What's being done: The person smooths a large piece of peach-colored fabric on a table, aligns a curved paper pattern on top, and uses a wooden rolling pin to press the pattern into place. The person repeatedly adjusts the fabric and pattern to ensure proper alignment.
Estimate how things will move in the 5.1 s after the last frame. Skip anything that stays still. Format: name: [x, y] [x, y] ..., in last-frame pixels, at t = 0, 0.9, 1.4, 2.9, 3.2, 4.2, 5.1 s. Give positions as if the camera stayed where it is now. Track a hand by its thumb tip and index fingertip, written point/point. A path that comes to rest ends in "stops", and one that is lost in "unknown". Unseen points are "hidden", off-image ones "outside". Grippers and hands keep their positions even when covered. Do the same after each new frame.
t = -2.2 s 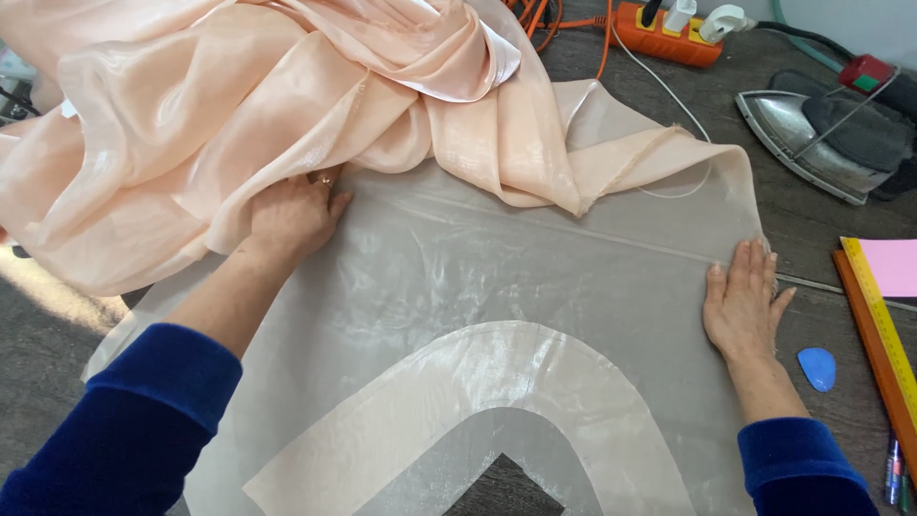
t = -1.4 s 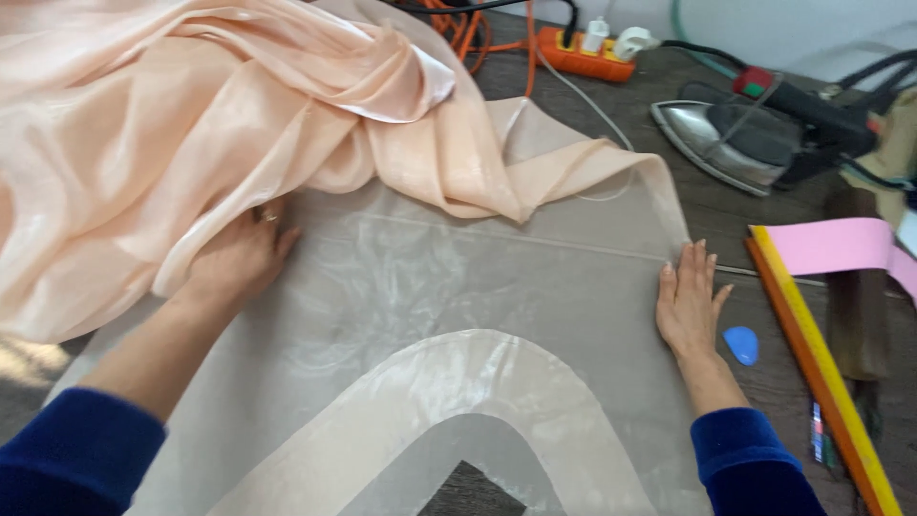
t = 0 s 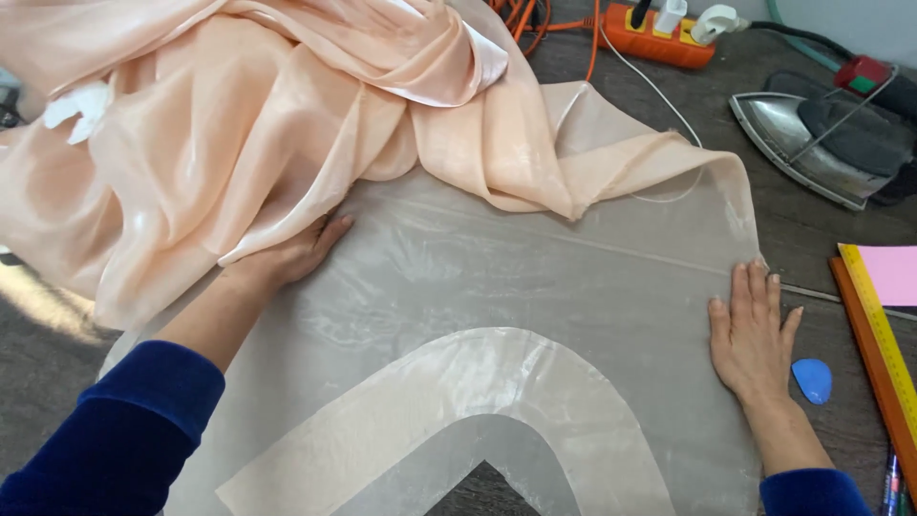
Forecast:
large sheer peach fabric: [401, 236] [405, 239] [405, 238] [430, 253] [447, 270] [447, 270] [433, 267]
curved U-shaped pale pattern piece: [490, 371] [490, 371] [490, 371] [490, 371] [490, 371] [490, 371] [513, 365]
left hand: [347, 218]/[340, 197] [343, 237]/[335, 204] [340, 273]/[344, 223] [339, 254]/[344, 207] [311, 299]/[321, 243] [164, 413]/[174, 386] [228, 472]/[224, 470]
right hand: [719, 301]/[741, 265] [716, 331]/[739, 295] [724, 330]/[747, 294] [733, 340]/[755, 301] [775, 403]/[798, 360] outside outside

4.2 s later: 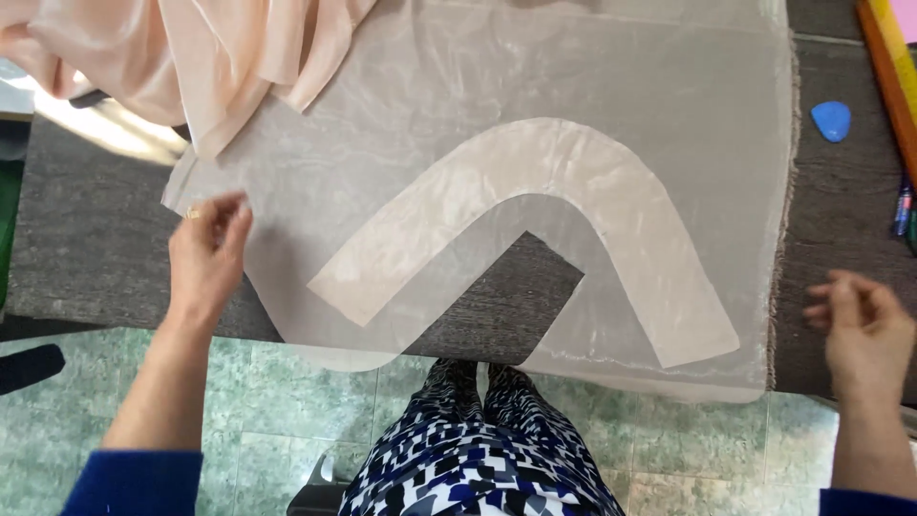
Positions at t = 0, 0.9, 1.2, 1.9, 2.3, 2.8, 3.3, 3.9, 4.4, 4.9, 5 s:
large sheer peach fabric: [458, 86] [453, 79] [449, 78] [472, 61] [467, 46] [468, 38] [460, 39] [485, 39] [485, 39] [485, 39] [481, 19]
left hand: [243, 211]/[244, 197] [305, 270]/[301, 273] [310, 274]/[305, 272] [318, 276]/[304, 278] [316, 276]/[302, 276] [321, 275]/[308, 277] [315, 259]/[307, 265] [521, 278]/[516, 277] [702, 334]/[720, 343] [671, 263]/[667, 260] [665, 272]/[663, 269]
right hand: [842, 282]/[830, 278] [770, 337]/[757, 333] [768, 340]/[758, 335] [743, 340]/[736, 355] [724, 338]/[731, 356] [728, 334]/[728, 354] [780, 324]/[774, 338] [916, 54]/[907, 69] outside outside outside

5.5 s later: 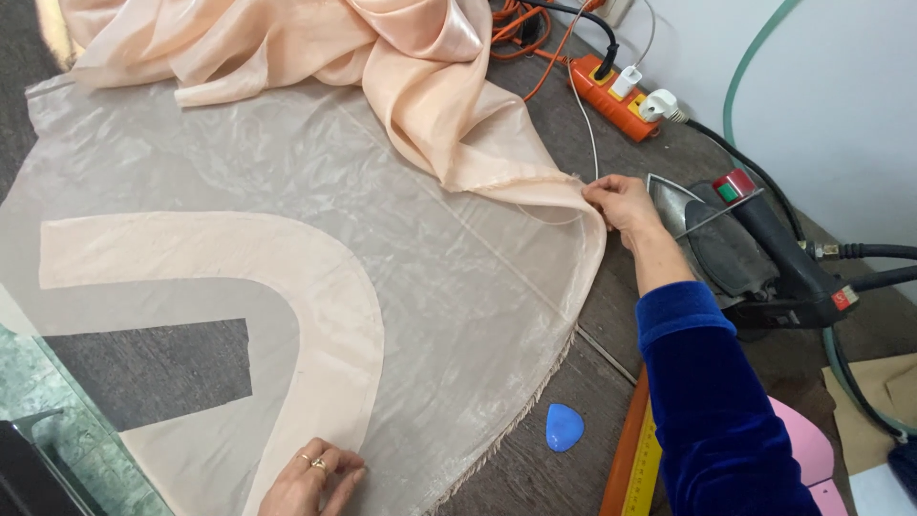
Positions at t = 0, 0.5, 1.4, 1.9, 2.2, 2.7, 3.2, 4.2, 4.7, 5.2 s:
large sheer peach fabric: [294, 140] [292, 147] [302, 168] [302, 171] [307, 181] [328, 256] [327, 206] [341, 232] [295, 176] [290, 165]
curved U-shaped pale pattern piece: [315, 261] [315, 261] [315, 261] [315, 261] [315, 261] [315, 261] [315, 257] [318, 269] [300, 274] [300, 274]
left hand: [358, 472]/[360, 466] [356, 473]/[359, 464] [367, 474]/[367, 466] [369, 478]/[368, 468] [367, 481]/[367, 471] outside outside outside outside outside
right hand: [583, 191]/[587, 195] [631, 192]/[632, 199] [648, 223]/[645, 230] [658, 227]/[652, 233] [650, 223]/[641, 241] [626, 258]/[640, 267] [631, 263]/[639, 266] [647, 272]/[654, 277] [645, 273]/[654, 269] [689, 289]/[696, 288]

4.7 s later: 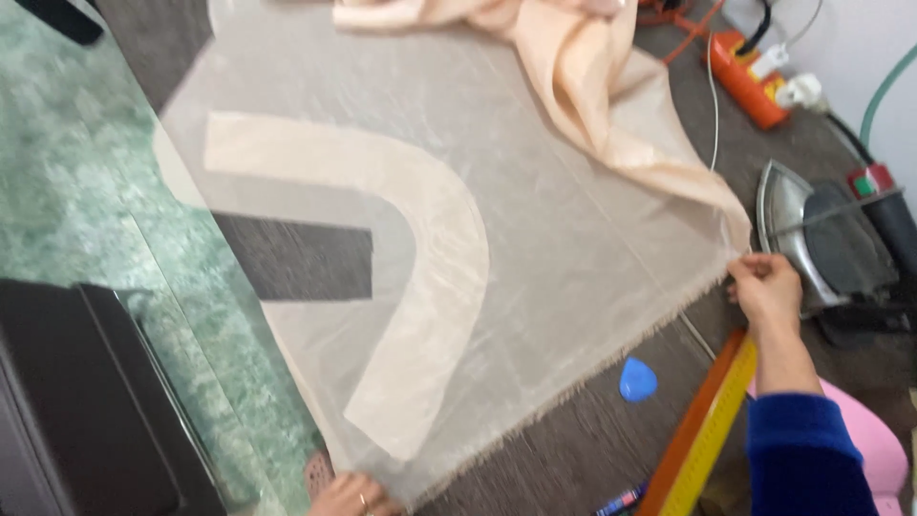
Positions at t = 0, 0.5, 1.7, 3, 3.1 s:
left hand: [398, 515]/[400, 507] [357, 465]/[362, 458] [149, 121]/[157, 127] [266, 57]/[269, 63] [270, 61]/[275, 68]
right hand: [733, 261]/[744, 260] [778, 285]/[785, 285] [616, 383]/[611, 386] [505, 445]/[498, 441] [501, 448]/[496, 445]

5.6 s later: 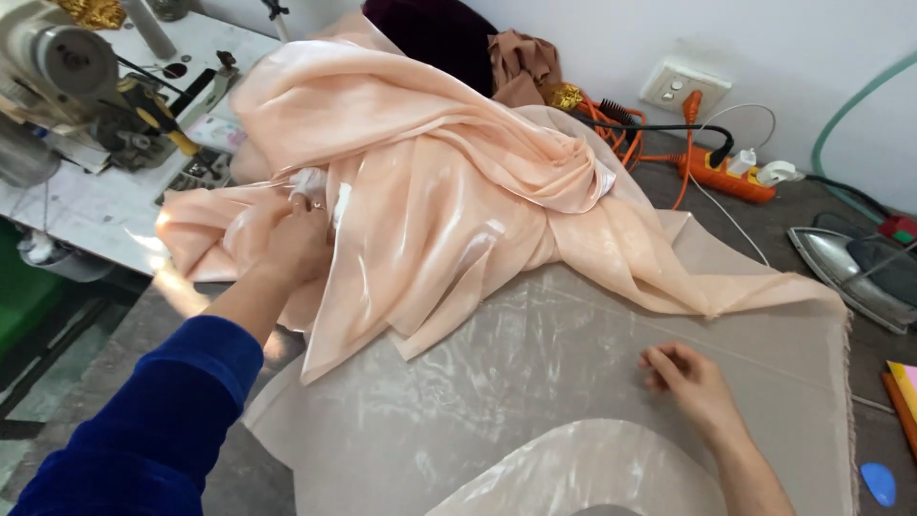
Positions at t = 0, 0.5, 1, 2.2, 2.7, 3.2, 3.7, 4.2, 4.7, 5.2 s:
large sheer peach fabric: [516, 294] [509, 298] [486, 283] [498, 294] [503, 289] [508, 285] [513, 281] [514, 288] [508, 280] [510, 280]
left hand: [335, 238]/[324, 205] [353, 206]/[329, 168] [355, 201]/[350, 177] [368, 171]/[365, 170] unknown
right hand: [654, 349]/[647, 359] [606, 308]/[599, 313] [454, 172]/[461, 160] [428, 96]/[436, 108] [510, 79]/[536, 22] [570, 329]/[566, 314] [565, 328]/[561, 313] stops

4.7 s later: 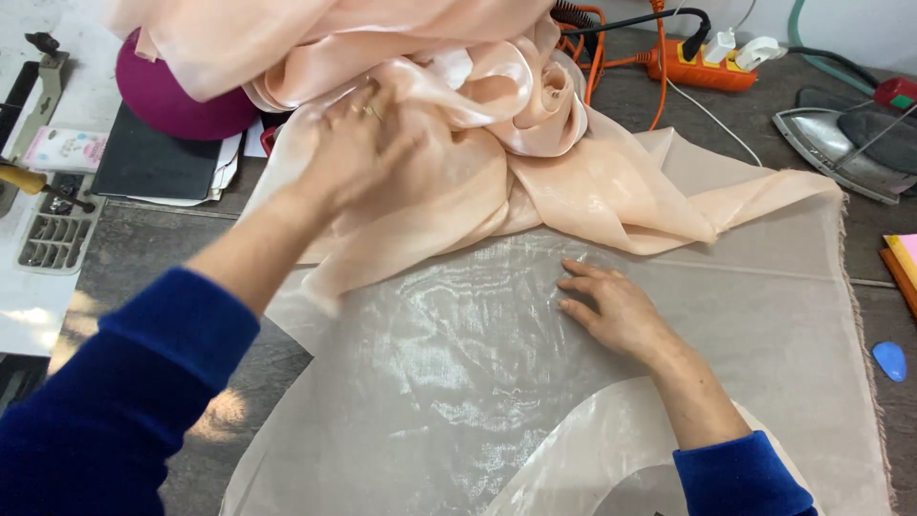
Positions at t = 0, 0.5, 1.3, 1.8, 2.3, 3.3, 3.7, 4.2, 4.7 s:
large sheer peach fabric: [487, 258] [488, 254] [520, 248] [502, 260] [509, 266] [509, 255] [506, 264] [502, 256] [489, 249]
left hand: [426, 135]/[400, 87] [361, 65]/[367, 82] [412, 270]/[430, 225] [411, 268]/[410, 220] [406, 238]/[396, 196] [406, 237]/[393, 203] [402, 236]/[388, 211] [409, 228]/[401, 199] [402, 227]/[395, 208]
right hand: [561, 304]/[557, 284] [561, 303]/[556, 283] [773, 304]/[788, 277] [792, 293]/[814, 266] [797, 296]/[817, 271] [821, 231]/[848, 216] [814, 223]/[818, 232] [816, 222]/[823, 232] [815, 229]/[813, 238]

